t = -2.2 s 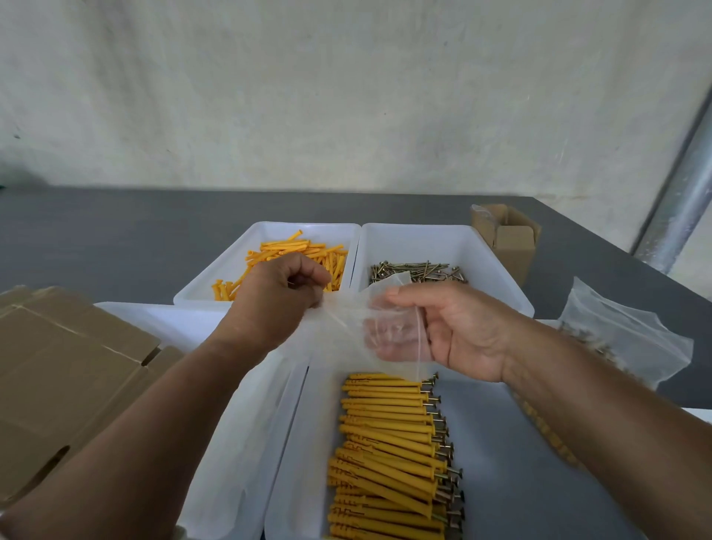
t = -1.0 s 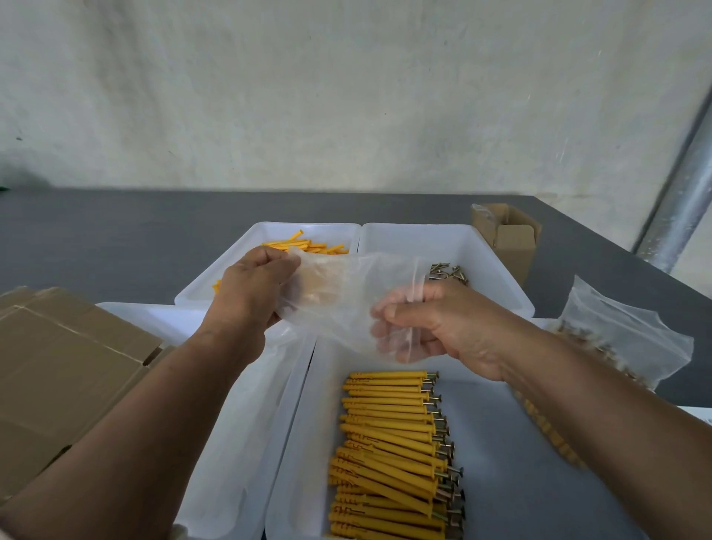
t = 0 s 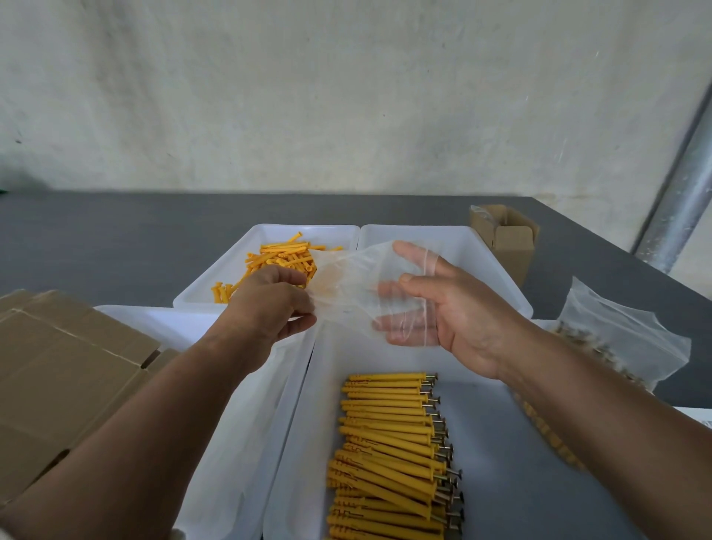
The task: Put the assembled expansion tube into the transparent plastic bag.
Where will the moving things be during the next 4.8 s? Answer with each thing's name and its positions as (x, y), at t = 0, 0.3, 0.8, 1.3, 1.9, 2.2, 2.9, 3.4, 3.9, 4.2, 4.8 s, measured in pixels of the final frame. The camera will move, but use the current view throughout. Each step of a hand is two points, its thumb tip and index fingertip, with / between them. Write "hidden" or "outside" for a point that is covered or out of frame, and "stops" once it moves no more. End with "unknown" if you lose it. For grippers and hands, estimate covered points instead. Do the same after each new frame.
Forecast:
transparent zip plastic bag: (373, 292) (372, 289) (378, 282) (379, 279) (353, 305) (351, 302) (375, 282) (360, 299) (340, 308) (333, 308) (312, 309)
left hand: (308, 307)/(310, 281) (308, 306)/(311, 287) (318, 305)/(311, 292) (315, 313)/(311, 291) (301, 268)/(303, 275) (288, 247)/(291, 255) (310, 296)/(299, 275) (298, 253)/(308, 275) (277, 258)/(282, 275) (265, 260)/(269, 282) (423, 398)/(389, 252)
right hand: (395, 277)/(388, 242) (395, 277)/(389, 239) (405, 273)/(401, 234) (408, 268)/(403, 230) (383, 290)/(369, 254) (387, 285)/(370, 255) (409, 269)/(404, 239) (396, 279)/(380, 248) (379, 295)/(362, 281) (383, 296)/(385, 307) (370, 306)/(370, 325)

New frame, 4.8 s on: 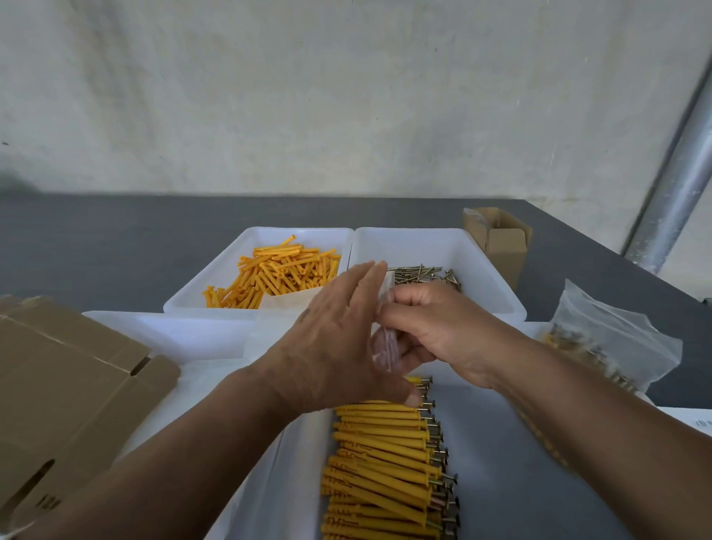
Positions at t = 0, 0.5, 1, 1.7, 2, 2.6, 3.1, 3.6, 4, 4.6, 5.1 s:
transparent zip plastic bag: (306, 314) (343, 336) (375, 336) (361, 325) (363, 325) (363, 324) (362, 320) (359, 316) (369, 316) (360, 311) (358, 312)
bunch of yellow expansion tubes with screws: hidden hidden (381, 487) (375, 482) (372, 462) (375, 453) (377, 431) (424, 290) (378, 313) hidden hidden
left hand: (419, 403)/(384, 256) (412, 409)/(387, 277) (406, 393)/(380, 286) (399, 377)/(371, 289) (399, 380)/(371, 289) (399, 377)/(373, 289) (400, 375)/(377, 285) (398, 370)/(372, 270) (412, 374)/(384, 266) (405, 358)/(370, 274) (401, 357)/(367, 272)
right hand: (364, 311)/(364, 329) (374, 318)/(380, 325) (393, 308)/(393, 318) (413, 537)/(423, 482) (416, 488)/(414, 465) (414, 473)/(412, 448) (394, 411)/(395, 400) (451, 260)/(454, 268) (382, 296)/(391, 300) (391, 282)/(375, 298) (428, 366)/(410, 363)

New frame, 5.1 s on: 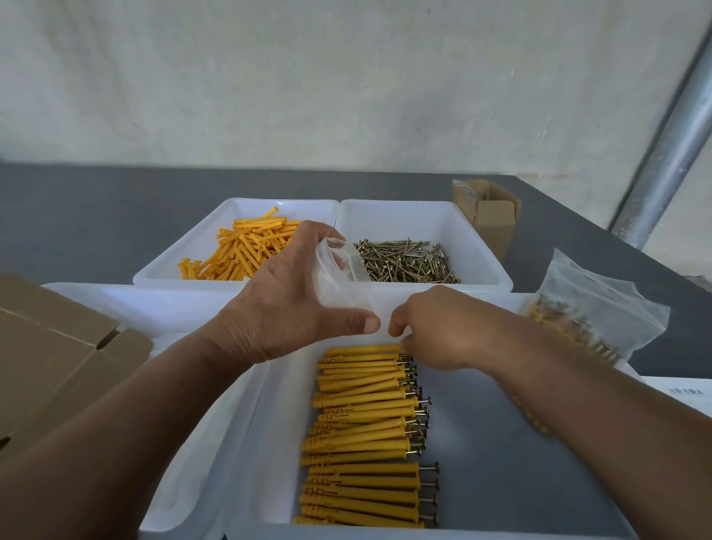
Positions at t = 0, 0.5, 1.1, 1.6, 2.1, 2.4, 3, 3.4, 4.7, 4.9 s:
transparent zip plastic bag: (337, 278) (340, 278) (340, 279) (339, 279) (337, 278) (338, 278) (334, 280) (339, 281) (318, 312) (315, 313)
bunch of yellow expansion tubes with screws: (365, 351) (362, 355) (361, 360) (360, 361) (356, 351) (355, 342) (387, 247) (339, 290) hidden hidden
left hand: (381, 325)/(347, 237) (382, 325)/(348, 237) (381, 325)/(347, 239) (379, 324)/(346, 237) (386, 326)/(346, 239) (383, 328)/(347, 240) (381, 319)/(345, 235) (389, 329)/(351, 239) (306, 265)/(317, 266) (297, 255)/(330, 267)
right hand: (412, 336)/(394, 334) (411, 354)/(396, 356) (400, 356)/(410, 362) (391, 370)/(398, 362) (384, 338)/(379, 343) (379, 324)/(383, 327) (435, 229)/(427, 237) (352, 288)/(344, 285) (351, 234)/(323, 284) (377, 296)/(378, 316)

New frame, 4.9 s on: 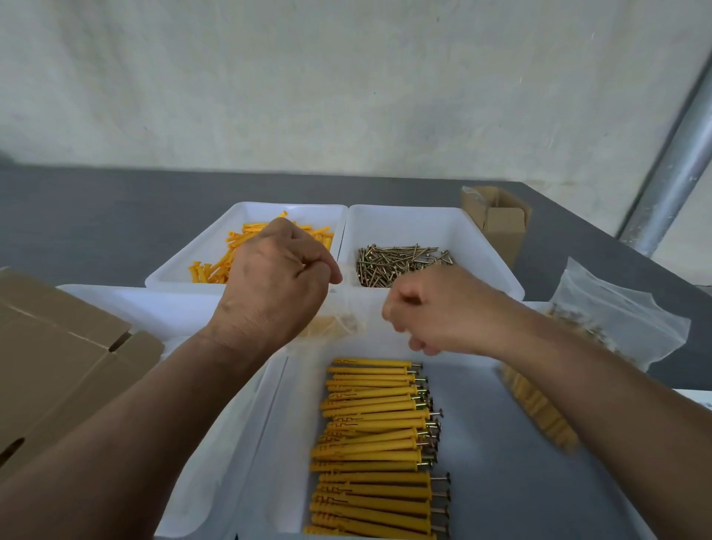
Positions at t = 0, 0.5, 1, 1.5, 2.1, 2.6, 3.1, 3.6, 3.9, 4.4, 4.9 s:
bunch of yellow expansion tubes with screws: (369, 399) (369, 399) (370, 399) (368, 397) (374, 348) (380, 278) (335, 303) hidden hidden hidden hidden
left hand: (309, 261)/(342, 273) (312, 258)/(342, 256) (310, 256)/(340, 253) (308, 256)/(338, 250) (310, 257)/(339, 252) (316, 258)/(343, 250) (323, 258)/(347, 246) (318, 258)/(345, 247) stops
right hand: (388, 303)/(389, 323) (397, 402)/(406, 392) (399, 409)/(408, 395) (400, 407)/(409, 394) (392, 304)/(390, 317) (417, 245)/(407, 255) (343, 287)/(339, 281) (352, 284)/(328, 281) (407, 315)/(381, 330) (418, 434)/(412, 406) (408, 426)/(401, 400)

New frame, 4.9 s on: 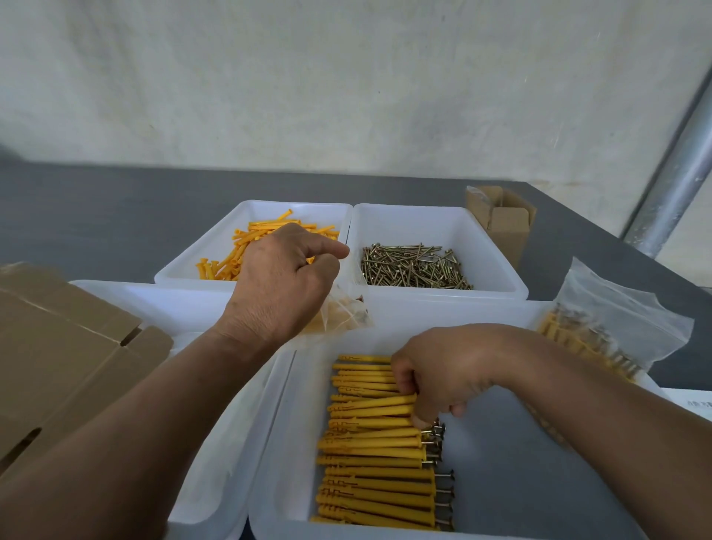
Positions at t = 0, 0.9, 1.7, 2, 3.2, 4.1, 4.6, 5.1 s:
bunch of yellow expansion tubes with screws: (374, 406) (402, 303) (340, 304) hidden hidden hidden hidden hidden
bunch of yellow expansion tubes with screws: hidden hidden hidden (373, 432) (369, 431) (375, 395) (412, 313) (380, 264)
right hand: (412, 422)/(405, 396) (424, 270)/(424, 273) (343, 294)/(347, 294) (338, 294)/(325, 293) (408, 440)/(410, 416) (401, 391)/(389, 387) (422, 268)/(424, 282) (403, 247)/(389, 250)

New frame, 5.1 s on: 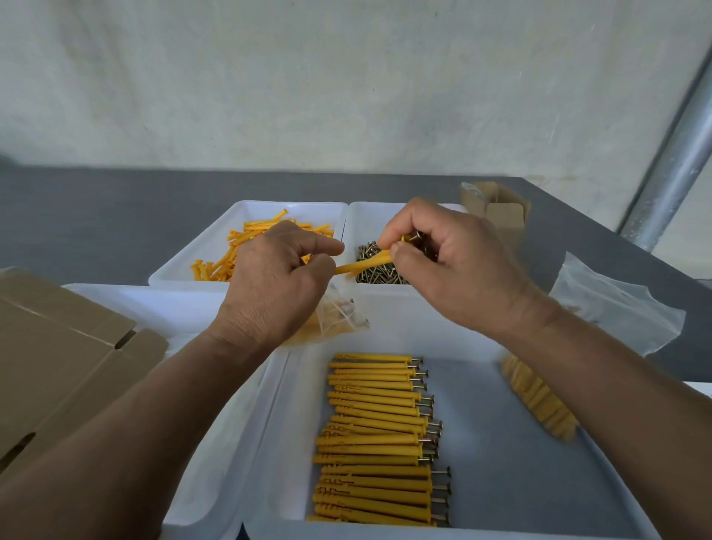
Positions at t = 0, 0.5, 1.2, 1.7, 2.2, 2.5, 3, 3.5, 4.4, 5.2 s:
bunch of yellow expansion tubes with screws: (369, 262) (364, 264) (329, 298) hidden hidden hidden hidden hidden hidden hidden
bunch of yellow expansion tubes with screws: (373, 365) (373, 365) (373, 365) (373, 365) (373, 365) (370, 366) (370, 366) (369, 362) (369, 359) (374, 261)
right hand: (395, 244)/(380, 248) (388, 245)/(373, 249) (339, 292)/(324, 282) (380, 258)/(359, 276) (421, 368)/(415, 362) (413, 368)/(410, 363) (409, 375)/(411, 367) (410, 367)/(422, 373) (416, 353)/(417, 363) (414, 229)/(399, 237)

